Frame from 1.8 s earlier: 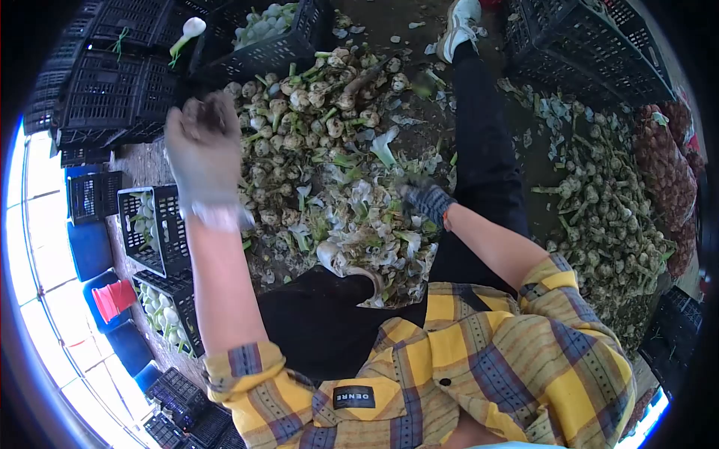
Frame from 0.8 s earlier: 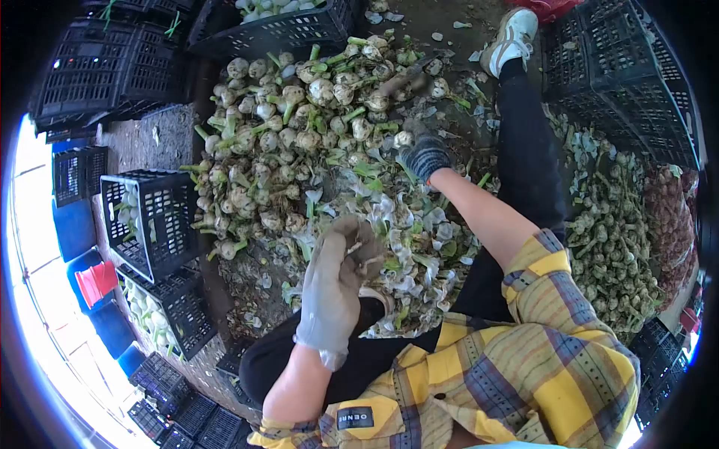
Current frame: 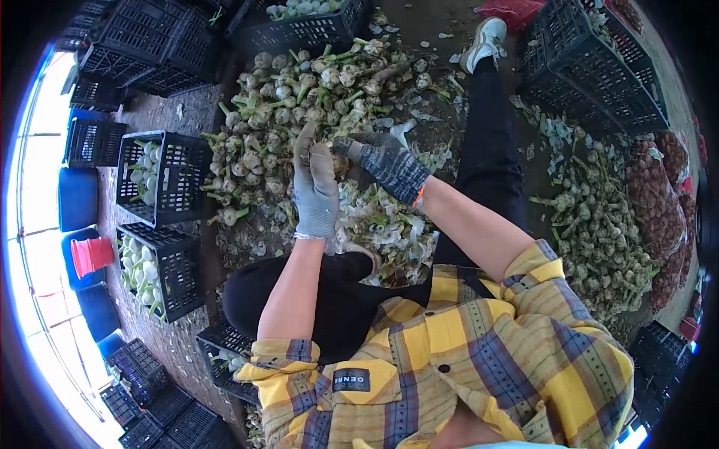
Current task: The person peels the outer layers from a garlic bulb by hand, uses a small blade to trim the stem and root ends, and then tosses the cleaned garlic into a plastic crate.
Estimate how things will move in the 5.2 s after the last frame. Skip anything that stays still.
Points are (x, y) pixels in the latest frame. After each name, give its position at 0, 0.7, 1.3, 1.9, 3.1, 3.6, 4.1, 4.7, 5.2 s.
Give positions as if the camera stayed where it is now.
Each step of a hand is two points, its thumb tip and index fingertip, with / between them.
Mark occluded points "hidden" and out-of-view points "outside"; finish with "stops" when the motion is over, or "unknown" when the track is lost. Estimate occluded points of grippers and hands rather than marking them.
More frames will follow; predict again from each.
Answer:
garlic bulb with green stem: (331, 157) (329, 163) (329, 156) (324, 157) (324, 174) (326, 173) (327, 164) (327, 165) (302, 169)
left hand: (319, 151)/(307, 127) (306, 149)/(323, 142) (300, 147)/(321, 143) (311, 150)/(322, 147) (304, 152)/(328, 152) (307, 151)/(327, 152) (310, 150)/(316, 147) (307, 150)/(314, 145) (282, 158)/(294, 148)
right hand: (341, 144)/(339, 156) (346, 154)/(344, 149) (345, 143)/(338, 148) (350, 141)/(340, 144) (334, 166)/(331, 173) (343, 174)/(344, 160) (356, 149)/(353, 142) (348, 161)/(345, 153) (362, 145)/(362, 128)

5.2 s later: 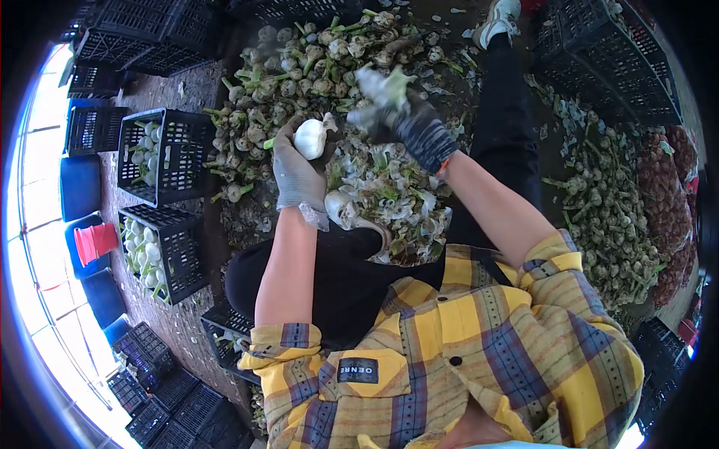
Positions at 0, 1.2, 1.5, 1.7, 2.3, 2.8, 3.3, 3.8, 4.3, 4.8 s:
garlic bulb with green stem: (310, 138) (358, 90) outside outside hidden hidden hidden hidden hidden hidden
garlic bulb with green stem: (435, 54) (435, 54) (435, 54) (435, 54) (435, 54) (384, 84) (317, 112) (321, 113) (325, 112) (337, 120)
left hand: (289, 126)/(302, 115) (338, 71)/(360, 75) outside (321, 38)/(340, 41) (358, 75)/(372, 81) (365, 75)/(352, 78) (292, 99)/(298, 99) (316, 106)/(304, 92) (321, 106)/(306, 93) (315, 104)/(313, 100)
right hand: (376, 112)/(375, 95) (443, 156)/(449, 153) (440, 136)/(452, 138) (438, 109)/(446, 113) (452, 66)/(454, 60) (416, 85)/(412, 74) (386, 136)/(385, 124) (345, 104)/(340, 122) (349, 110)/(344, 120) (354, 123)/(356, 124)

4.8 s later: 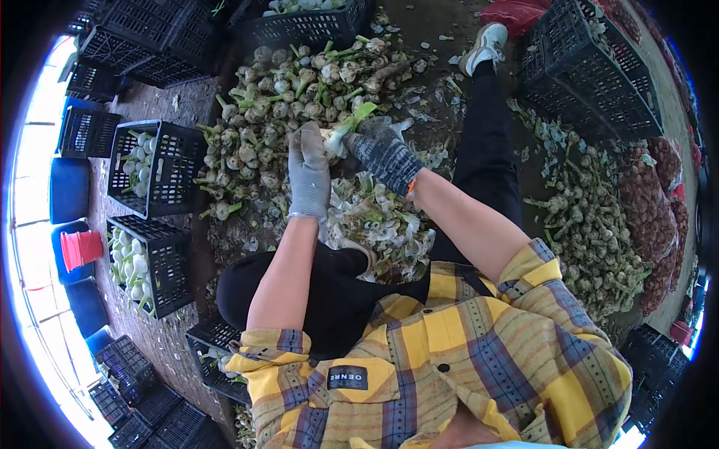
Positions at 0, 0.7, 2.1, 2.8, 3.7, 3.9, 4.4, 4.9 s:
garlic bulb with green stem: (329, 144) (324, 138) (323, 141) (308, 141) (334, 153) (330, 150) (328, 156) (312, 157)
left hand: (311, 128)/(308, 123) (322, 131)/(321, 127) (320, 134)/(331, 131) (284, 132)/(310, 131) (321, 132)/(327, 135) (311, 133)/(332, 134) (304, 134)/(323, 136) (306, 144)/(308, 139)
right hand: (345, 147)/(347, 148) (352, 130)/(350, 129) (351, 143)/(345, 134) (384, 120)/(363, 119) (351, 159)/(356, 141) (372, 136)/(356, 134) (348, 146)/(344, 149) (361, 169)/(350, 144)

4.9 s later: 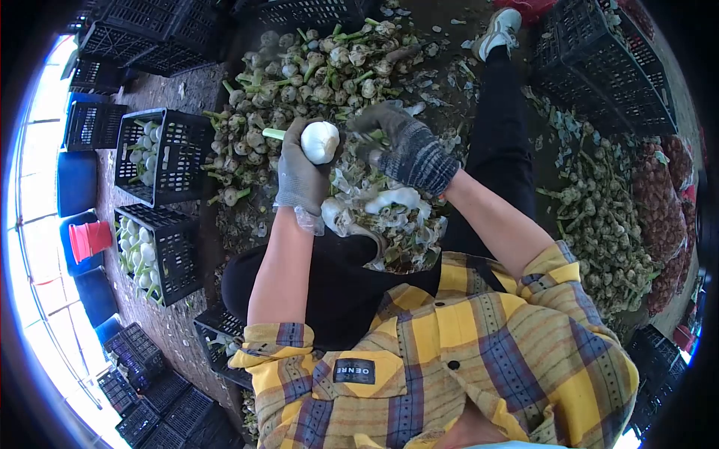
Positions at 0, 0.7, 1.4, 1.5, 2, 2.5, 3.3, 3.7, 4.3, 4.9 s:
garlic bulb with green stem: (319, 141) (338, 153) hidden hidden hidden hidden hidden hidden hidden hidden
garlic bulb with green stem: hidden hidden hidden hidden (354, 103) (320, 132) (316, 149) (322, 140) (320, 139) (311, 141)
left hand: (313, 128)/(315, 123) (324, 134)/(338, 139) (310, 126)/(329, 123) (313, 122)/(331, 121) (317, 126)/(325, 125) (298, 119)/(311, 110) (293, 132)/(314, 124) (306, 129)/(310, 123) (307, 130)/(322, 127) (294, 135)/(305, 130)
right hand: (370, 154)/(359, 127) (389, 189)/(384, 178) (384, 90)/(390, 77) (380, 88)/(389, 79) (379, 84)/(374, 92) (354, 112)/(342, 116) (335, 140)/(334, 132) (340, 129)/(340, 127) (339, 126)/(337, 129) (350, 123)/(339, 120)

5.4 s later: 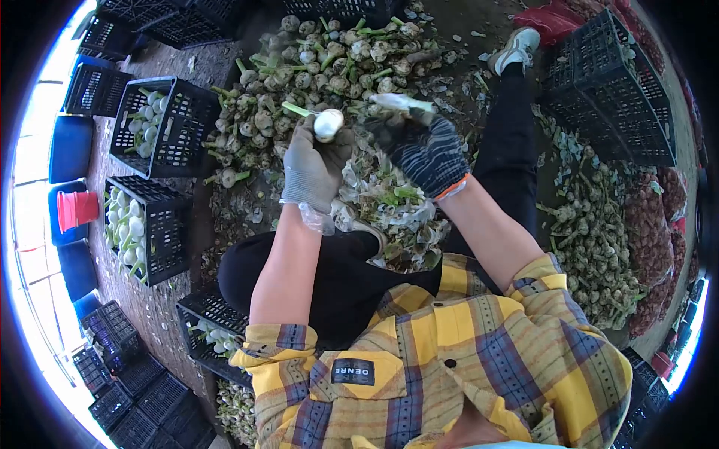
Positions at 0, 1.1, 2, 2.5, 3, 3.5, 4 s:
garlic bulb with green stem: (328, 123) (353, 140) (356, 130) (348, 140) (353, 145) (345, 139) (328, 132)
left hand: (307, 117)/(323, 109) (340, 113)/(356, 119) (336, 111)/(345, 112) (322, 110)/(341, 115) (339, 115)/(353, 122) (307, 111)/(333, 116) (307, 116)/(327, 115)
right hand: (411, 109)/(394, 101) (373, 136)/(362, 141) (381, 124)/(375, 120) (366, 124)/(352, 139) (368, 141)/(358, 138) (366, 135)/(362, 127) (385, 132)/(373, 121)

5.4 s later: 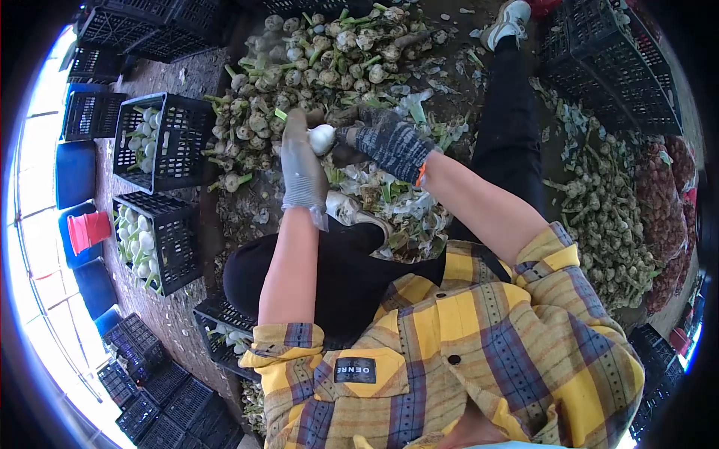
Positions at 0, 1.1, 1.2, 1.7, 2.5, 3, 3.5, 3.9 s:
garlic bulb with green stem: (321, 139) (339, 148) (346, 117) hidden hidden hidden hidden hidden
garlic bulb with green stem: hidden hidden hidden hidden hidden (338, 128) (331, 136) (328, 139)
left hand: (291, 113)/(314, 114) (326, 130)/(337, 134) (336, 101)/(346, 106) (287, 82)/(308, 78) (299, 119)/(321, 116) (317, 124)/(320, 123) (316, 132)/(313, 118) (311, 130)/(312, 120)
right hand: (343, 135)/(336, 126) (400, 184)/(398, 171) (410, 191)/(412, 181) (414, 131)/(417, 124) (372, 103)/(375, 97) (347, 146)/(344, 121) (340, 134)/(338, 134) (346, 137)/(340, 133)

